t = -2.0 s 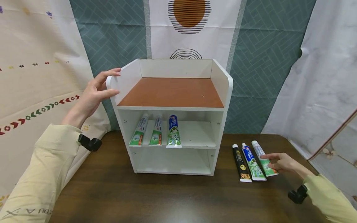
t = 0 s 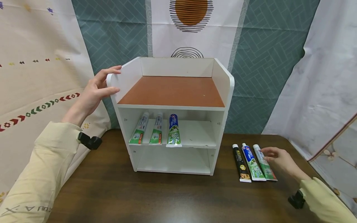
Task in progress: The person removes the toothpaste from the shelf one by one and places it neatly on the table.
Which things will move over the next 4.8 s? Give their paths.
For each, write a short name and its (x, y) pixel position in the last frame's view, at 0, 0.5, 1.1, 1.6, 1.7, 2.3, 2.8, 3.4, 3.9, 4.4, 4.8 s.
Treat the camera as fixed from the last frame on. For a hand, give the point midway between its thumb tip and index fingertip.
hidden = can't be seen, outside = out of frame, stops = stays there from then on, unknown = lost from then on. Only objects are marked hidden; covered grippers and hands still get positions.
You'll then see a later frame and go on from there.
blue and green toothpaste tube: (174, 130) (174, 130) (174, 130) (174, 130) (174, 130) (174, 130) (172, 130) (177, 131) (180, 137) (185, 152) (202, 159)
right hand: (261, 155) (242, 146) (222, 147) (193, 142) (188, 139) (171, 136) (167, 136) (173, 134) (182, 142) (195, 157) (213, 162)

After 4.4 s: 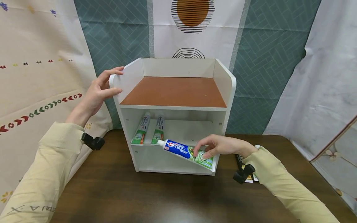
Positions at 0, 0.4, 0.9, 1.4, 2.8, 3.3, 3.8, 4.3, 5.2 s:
blue and green toothpaste tube: (187, 152) (204, 159) (226, 159) (250, 162) (274, 156) (279, 159) (278, 161) stops
right hand: (197, 157) (215, 162) (238, 160) (261, 163) (275, 161) (278, 164) (277, 166) stops

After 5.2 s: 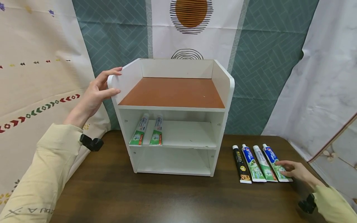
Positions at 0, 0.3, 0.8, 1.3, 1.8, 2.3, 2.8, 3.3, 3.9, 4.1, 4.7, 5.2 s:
white and green toothpaste tube: (157, 131) (157, 131) (157, 131) (157, 131) (157, 131) (157, 131) (157, 131) (157, 131) (157, 131) (156, 131) (157, 132) (166, 133)
right hand: (276, 169) (276, 165) (254, 152) (234, 150) (217, 153) (200, 150) (181, 142) (164, 137) (153, 136) (150, 136) (153, 135) (166, 136)

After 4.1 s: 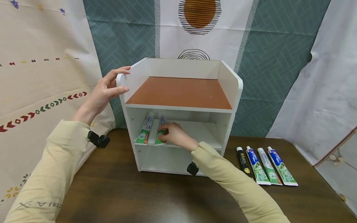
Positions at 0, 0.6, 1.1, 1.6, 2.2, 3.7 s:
white and green toothpaste tube: (162, 130) (163, 131) (172, 132) (180, 142) (195, 161) (258, 162)
right hand: (155, 135) (158, 134) (172, 136) (186, 148) (205, 162) (269, 163)

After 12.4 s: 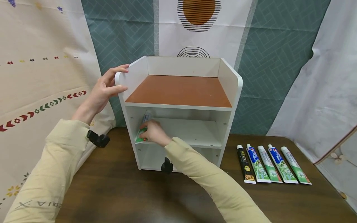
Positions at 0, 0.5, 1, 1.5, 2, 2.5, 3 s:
white and green toothpaste tube: (143, 128) (147, 130) (151, 133) (159, 143) (176, 150) (196, 157) (215, 157)
right hand: (138, 133) (142, 134) (149, 138) (161, 148) (181, 156) (205, 162) (225, 162)

